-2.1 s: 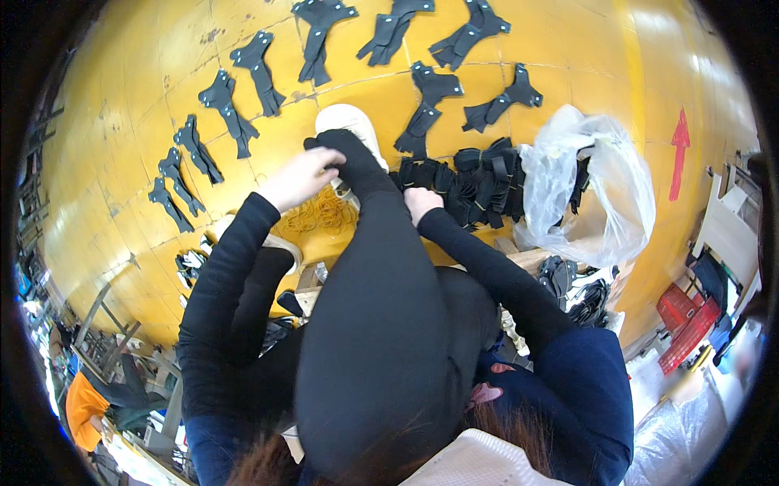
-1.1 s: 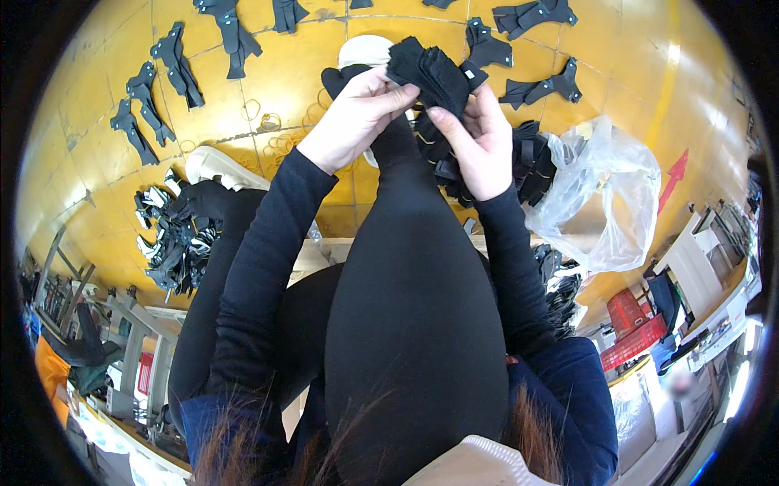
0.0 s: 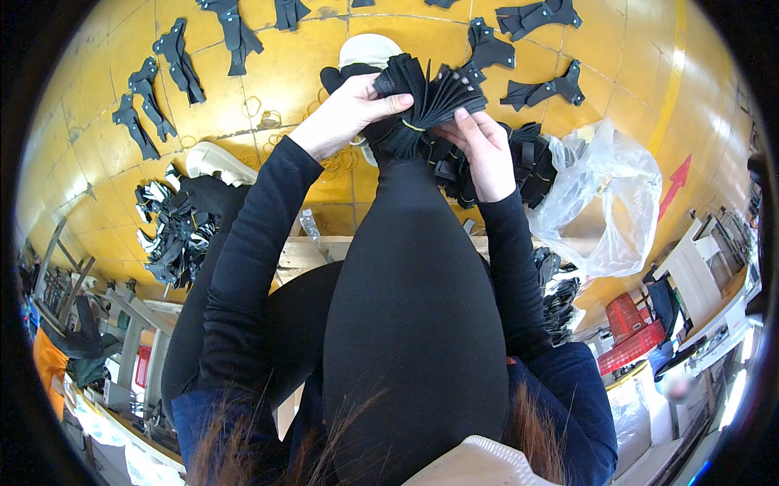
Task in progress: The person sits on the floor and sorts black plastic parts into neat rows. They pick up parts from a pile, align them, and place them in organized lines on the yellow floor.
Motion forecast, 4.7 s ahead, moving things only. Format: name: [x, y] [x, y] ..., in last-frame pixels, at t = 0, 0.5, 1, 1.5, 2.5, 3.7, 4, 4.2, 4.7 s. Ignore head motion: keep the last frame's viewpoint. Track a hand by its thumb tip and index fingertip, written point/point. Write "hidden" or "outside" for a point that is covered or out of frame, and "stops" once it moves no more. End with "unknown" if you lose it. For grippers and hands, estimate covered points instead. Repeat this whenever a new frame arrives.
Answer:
banded bundle of black strips: [422, 103] [313, 137] [327, 119] [327, 119] hidden hidden hidden hidden hidden
banded bundle of black strips: hidden [437, 130] [456, 131] [447, 116] [333, 148] hidden hidden hidden hidden
stack of black strips with labels: hidden hidden hidden hidden [469, 139] [437, 83] [440, 90] [439, 89] [467, 91]
left hand: [412, 100]/[418, 92] [325, 130]/[311, 112] [427, 138]/[432, 97] [441, 136]/[451, 101] [347, 109]/[333, 102] [445, 83]/[436, 91] [438, 77]/[439, 101] [430, 72]/[436, 91] [429, 44]/[429, 90]
right hand: [459, 112]/[443, 108] [424, 133]/[443, 143] [474, 136]/[465, 133] [498, 135]/[489, 139] [453, 139]/[460, 148] [474, 101]/[481, 72] [505, 99]/[480, 85] [501, 101]/[476, 84] [484, 95]/[477, 63]

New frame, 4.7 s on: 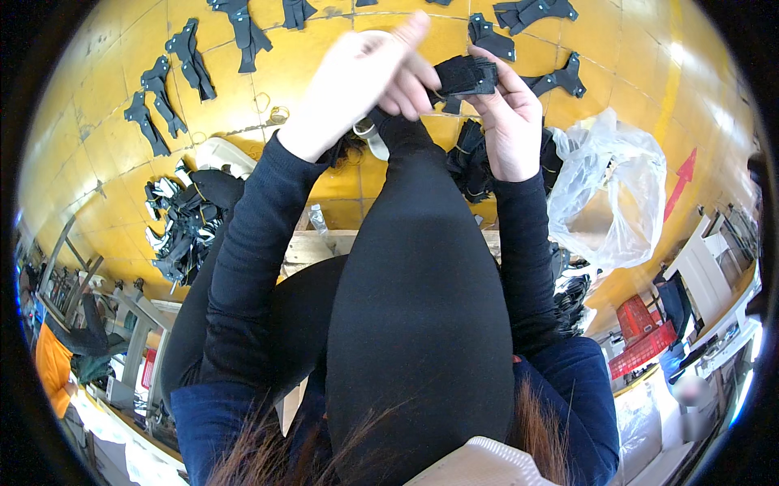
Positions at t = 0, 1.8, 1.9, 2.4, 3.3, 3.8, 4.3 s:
stack of black strips with labels: [463, 77] [281, 133] [270, 126] [300, 71] [232, 110] [273, 48] [237, 80]
left hand: [420, 28]/[425, 74] [270, 131]/[289, 102] [228, 124]/[270, 106] [327, 92]/[310, 47] [230, 104]/[243, 78] [305, 72]/[259, 39] [227, 92]/[228, 54]
right hand: [479, 78]/[471, 50] [471, 137]/[470, 128] [454, 160]/[453, 153] [311, 74]/[307, 63] [285, 63]/[283, 55] [270, 73]/[275, 28] [249, 74]/[244, 42]

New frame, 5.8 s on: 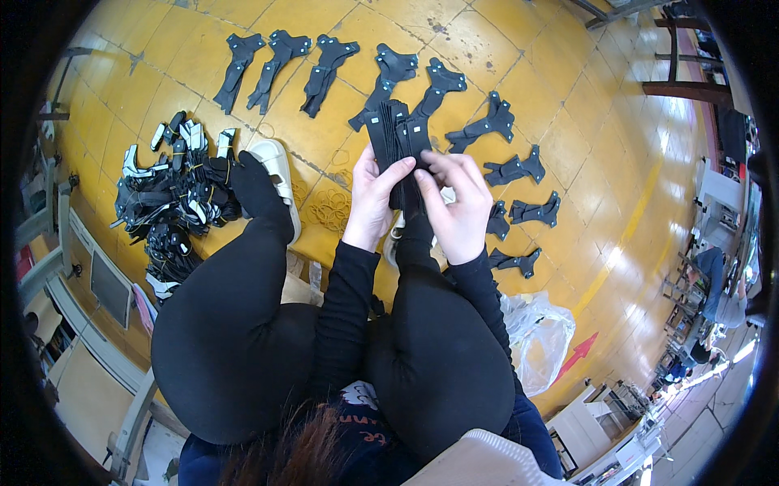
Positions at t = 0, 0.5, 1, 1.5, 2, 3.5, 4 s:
stack of black strips with labels: [399, 148] [407, 154] [418, 172] [404, 166] [385, 148] [410, 156] [425, 166]
black strip with label: hidden [450, 167] [437, 176] [425, 173] [421, 114] hidden hidden
left hand: [413, 159]/[405, 136] [422, 161]/[411, 139] [434, 180]/[424, 161] [423, 176]/[413, 161] [395, 148]/[388, 135] [420, 162]/[415, 150] [436, 176]/[430, 162]
right hand: [424, 176]/[434, 153] [454, 168]/[458, 164] [441, 180]/[441, 172] [430, 184]/[428, 178] [424, 110]/[427, 103] [506, 268]/[508, 270] [450, 197]/[445, 187]

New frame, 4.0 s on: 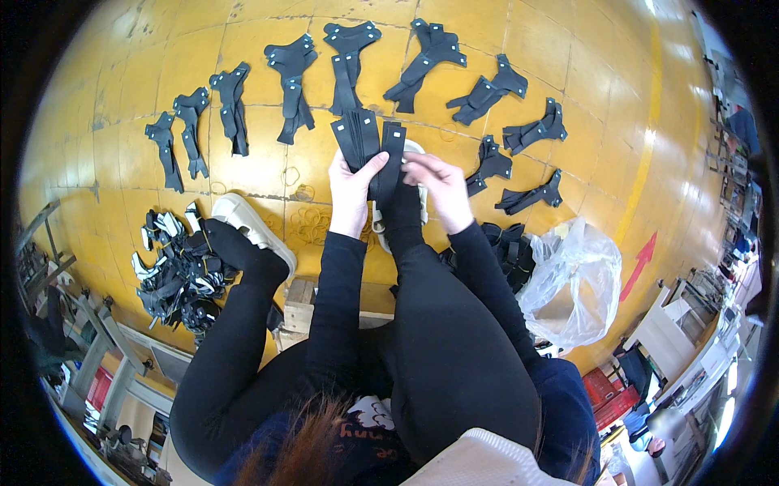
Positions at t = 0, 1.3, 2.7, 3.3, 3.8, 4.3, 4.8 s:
stack of black strips with labels: [366, 149] [212, 140] [311, 124] [305, 121] [353, 123] [362, 128] [367, 127]
black strip with label: hidden hidden [335, 124] [471, 103] [467, 102] hidden hidden
left hand: [383, 155]/[370, 142] [227, 130]/[216, 128] [320, 125]/[309, 112] [315, 125]/[309, 111] [364, 132]/[356, 118] [368, 127]/[367, 119] [368, 125]/[368, 118]
right hand: [413, 168]/[404, 158] [452, 143]/[449, 133] [342, 164]/[336, 130] [470, 107]/[473, 97] [460, 111]/[457, 102] [392, 152]/[381, 131] [395, 148]/[385, 125]

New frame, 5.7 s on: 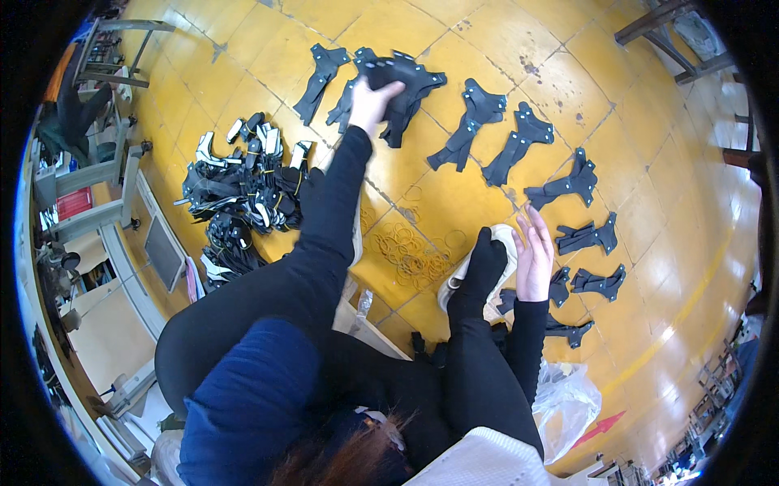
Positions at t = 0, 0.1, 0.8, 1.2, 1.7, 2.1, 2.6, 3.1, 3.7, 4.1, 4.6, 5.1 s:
stack of black strips with labels: [389, 80] [349, 73] [433, 89] [518, 197] [512, 207] [493, 218] [496, 223] [506, 237] [516, 252] [518, 249] [349, 60] [309, 65]
black strip with label: hidden hidden hidden [530, 201] [523, 214] [522, 238] [512, 319] [523, 298] hidden hidden hidden hidden
left hand: [403, 86]/[396, 75] [364, 81]/[358, 72] [442, 87]/[451, 85] [523, 180]/[533, 186] [519, 197]/[523, 196] [511, 211]/[512, 214] [507, 209]/[509, 217] [514, 234]/[518, 233] [515, 260]/[522, 250] [517, 261]/[522, 249] [355, 69]/[351, 61] [316, 64]/[321, 64]
right hand: [535, 227]/[532, 207] [536, 237]/[534, 220] [523, 221]/[523, 202] [530, 221]/[539, 197] [519, 225]/[528, 202] [519, 247]/[531, 228] [514, 322]/[527, 313] [520, 305]/[536, 296] [511, 286]/[520, 266] [510, 285]/[527, 263] [461, 285]/[467, 255] [463, 286]/[469, 257]

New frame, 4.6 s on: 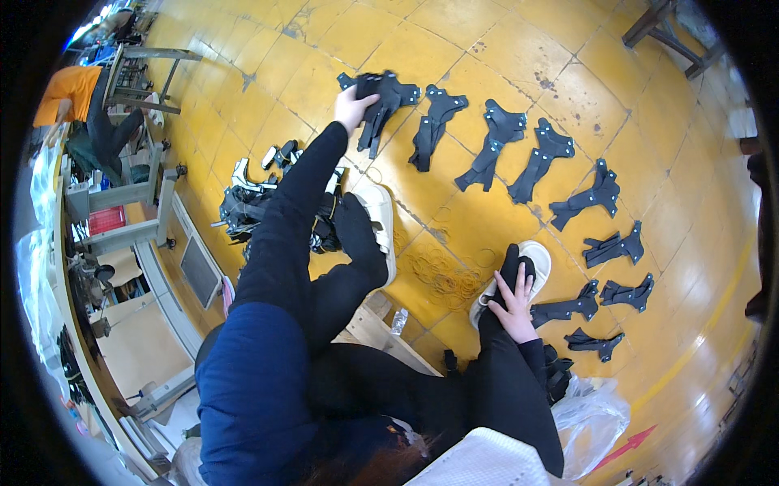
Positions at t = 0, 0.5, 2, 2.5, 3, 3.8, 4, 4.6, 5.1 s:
stack of black strips with labels: [375, 90] [338, 96] [529, 221] [525, 224] [514, 212] [526, 187] [535, 219] [514, 235] [513, 242]
black strip with label: hidden hidden hidden hidden hidden hidden [541, 222] [603, 293] hidden
left hand: [381, 98]/[377, 91] [344, 95]/[349, 95] [529, 223]/[531, 221] [527, 224]/[531, 216] [518, 217]/[515, 212] [532, 174]/[540, 178] [543, 207]/[547, 208] [524, 223]/[527, 226] [524, 233]/[528, 238]
right hand: [492, 306]/[498, 276] [494, 307]/[499, 278] [532, 248]/[538, 227] [534, 249]/[539, 228] [518, 245]/[525, 219] [533, 238]/[535, 218] [531, 241]/[536, 221] [595, 296]/[604, 290] [595, 326]/[602, 323]

